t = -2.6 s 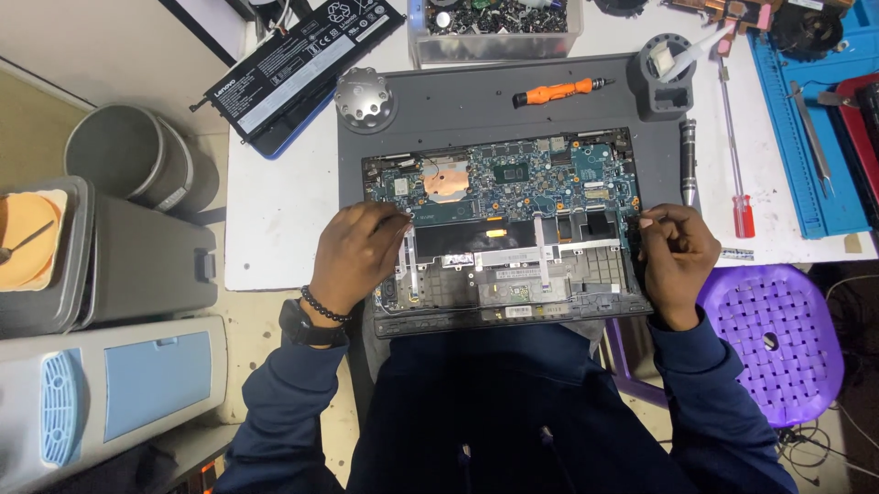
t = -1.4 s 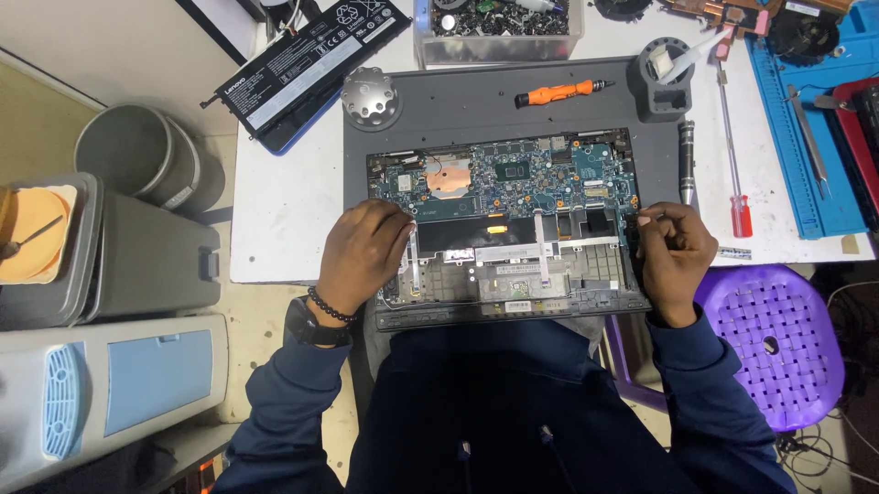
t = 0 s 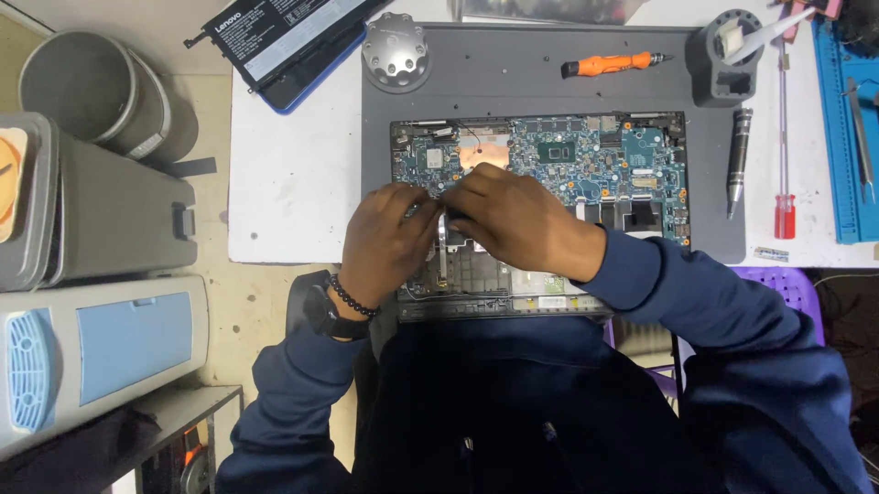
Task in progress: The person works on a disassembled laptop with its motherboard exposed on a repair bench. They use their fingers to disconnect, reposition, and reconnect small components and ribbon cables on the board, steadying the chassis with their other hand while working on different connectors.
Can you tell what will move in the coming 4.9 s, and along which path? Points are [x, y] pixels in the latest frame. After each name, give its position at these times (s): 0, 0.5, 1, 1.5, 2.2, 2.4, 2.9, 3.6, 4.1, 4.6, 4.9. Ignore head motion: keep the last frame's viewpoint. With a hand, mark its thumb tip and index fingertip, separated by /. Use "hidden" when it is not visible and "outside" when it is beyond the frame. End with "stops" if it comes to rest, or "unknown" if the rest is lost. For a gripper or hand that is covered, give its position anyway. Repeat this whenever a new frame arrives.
left hand: [437, 211]/[436, 204] [437, 209]/[437, 206] [433, 206]/[431, 200] [435, 208]/[428, 209] [430, 200]/[428, 205] [431, 204]/[426, 207] [436, 206]/[426, 198] [435, 198]/[427, 200] [427, 194]/[420, 199] stops
right hand: [456, 223]/[452, 206] [452, 198]/[447, 177] [443, 193]/[440, 190] [440, 192]/[438, 192] [438, 188]/[441, 191] [438, 189]/[439, 191] [440, 188]/[441, 188] [435, 189]/[440, 190] [434, 186]/[439, 193] [442, 187]/[447, 187] [439, 187]/[447, 186]

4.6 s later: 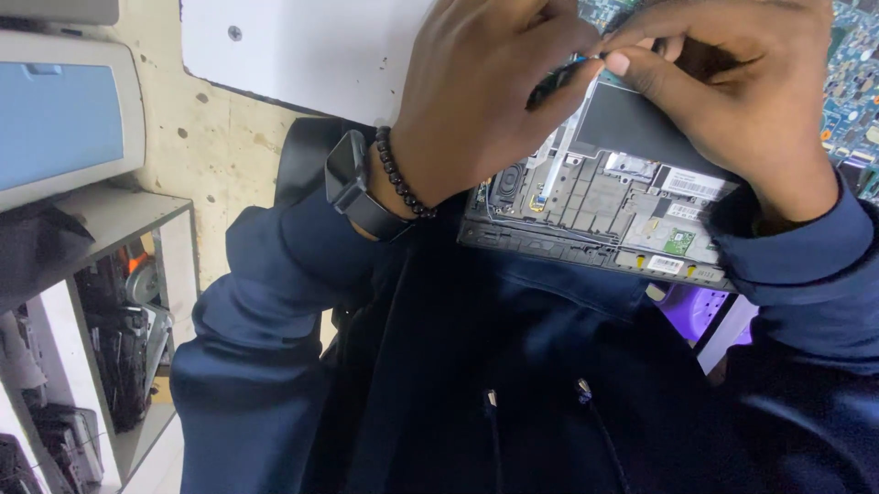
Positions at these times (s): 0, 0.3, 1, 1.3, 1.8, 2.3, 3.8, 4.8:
white ribbon cable: [566, 140] [566, 139] [566, 138] [566, 138] [567, 139] [571, 135] [588, 151] [591, 154]
left hand: [597, 56]/[580, 52] [603, 51]/[574, 58] [576, 45]/[587, 30] [577, 44]/[585, 35] [579, 51]/[586, 34] [589, 50]/[590, 40] [621, 80]/[615, 55] [608, 84]/[627, 68]
right hand: [604, 42]/[613, 45] [602, 42]/[614, 44] [639, 62]/[607, 69] [643, 69]/[608, 73] [643, 57]/[607, 67] [641, 44]/[625, 47] [649, 55]/[628, 54] [653, 63]/[634, 60]

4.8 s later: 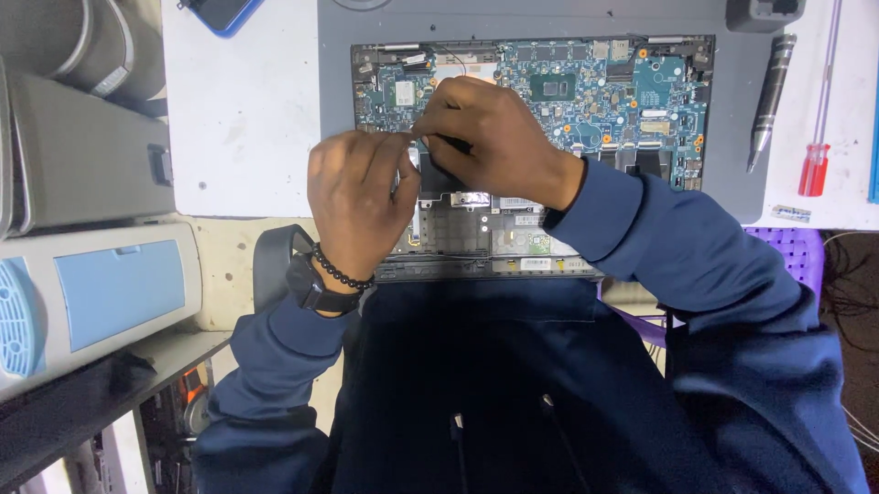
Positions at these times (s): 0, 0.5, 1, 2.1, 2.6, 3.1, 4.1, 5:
left hand: [401, 151]/[406, 140] [404, 165]/[408, 155] [389, 162]/[405, 153] [385, 155]/[398, 154] [388, 150]/[403, 148] [391, 158]/[406, 154] [393, 159]/[398, 163] [395, 168]/[393, 165]
right hand: [428, 133]/[416, 134] [420, 136]/[413, 137] [412, 137]/[402, 138] [411, 142]/[401, 135] [407, 144]/[400, 134] [406, 143]/[398, 136] [398, 142]/[398, 139] [390, 130]/[397, 134]

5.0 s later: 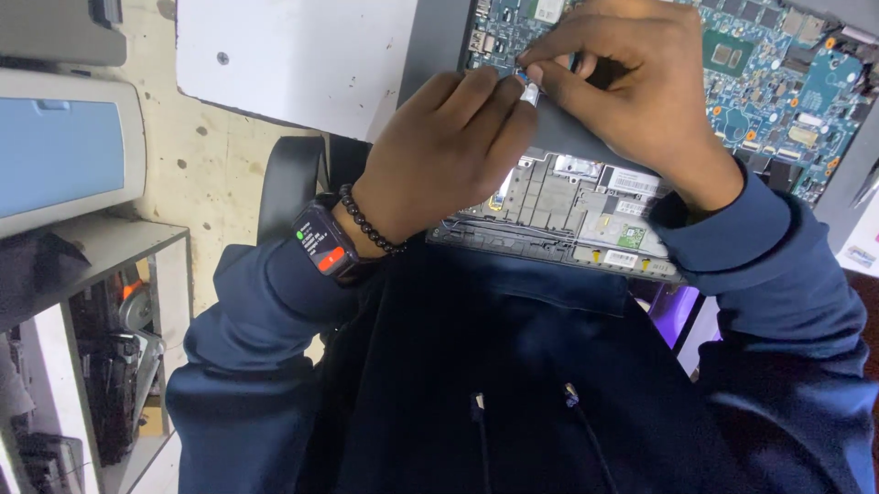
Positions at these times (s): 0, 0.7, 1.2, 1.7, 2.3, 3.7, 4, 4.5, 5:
white ribbon cable: [512, 165] [508, 174] [514, 148] [517, 143] [516, 148] [515, 141] stops
left hand: [519, 110]/[519, 106] [544, 89]/[533, 97] [525, 79]/[531, 74] [520, 75]/[534, 73] [518, 98]/[522, 102] [426, 96]/[464, 55] [430, 98]/[462, 66] [457, 103]/[459, 85] [497, 110]/[505, 54]
right hand: [528, 56]/[532, 63] [534, 56]/[530, 58] [540, 56]/[532, 59] [551, 50]/[544, 52] [592, 23]/[581, 15] [611, 0]/[602, 11] [609, 7]/[605, 15] [698, 120]/[701, 128] [674, 303]/[679, 287]

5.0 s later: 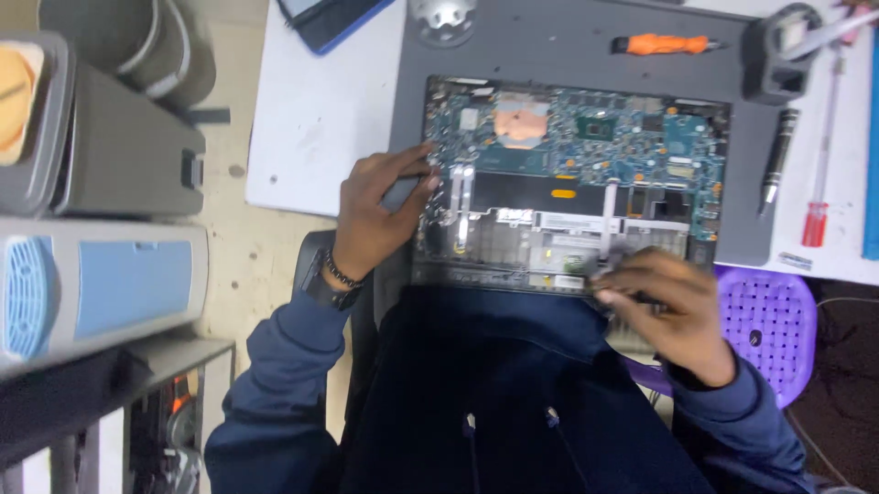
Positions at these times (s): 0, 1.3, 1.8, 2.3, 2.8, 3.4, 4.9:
thin black and white speaker wire: [547, 274] [561, 275] [558, 274] [557, 275] [556, 275] [563, 293] [553, 295]
left hand: [435, 179]/[432, 147] [484, 278]/[513, 265] [480, 263]/[505, 266] [498, 261]/[512, 257] [490, 271]/[507, 265] [500, 281]/[519, 278] [481, 292]/[506, 282]
right hand: [602, 300]/[602, 287] [661, 296]/[639, 278] [648, 288]/[630, 270] [646, 270]/[628, 259] [636, 279]/[624, 269] [658, 295]/[627, 293] [619, 308]/[612, 297]

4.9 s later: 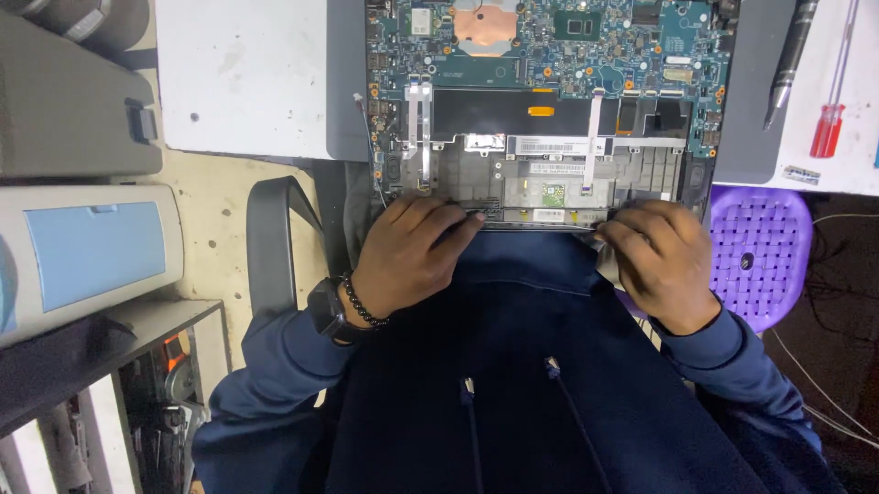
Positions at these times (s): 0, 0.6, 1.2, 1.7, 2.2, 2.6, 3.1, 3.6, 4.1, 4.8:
thin black and white speaker wire: [536, 229] [536, 228] [538, 228] [520, 230] [528, 230] [538, 232] [540, 230] [539, 229] [547, 231] [553, 238]
left hand: [454, 231]/[480, 218] [455, 231]/[480, 225] [456, 236]/[478, 227] [469, 234]/[485, 227] [478, 234]/[493, 227] [487, 241]/[514, 231] [489, 237]/[518, 224] [480, 241]/[509, 225] [470, 237]/[506, 225] [482, 236]/[498, 230]
right hand: [609, 239]/[601, 227] [624, 238]/[600, 228] [612, 264]/[599, 242] [557, 247]/[556, 234] [576, 249]/[566, 238] [582, 253]/[572, 237] [591, 252]/[572, 237] [596, 249]/[579, 239] [613, 251]/[593, 238] [627, 254]/[615, 240]

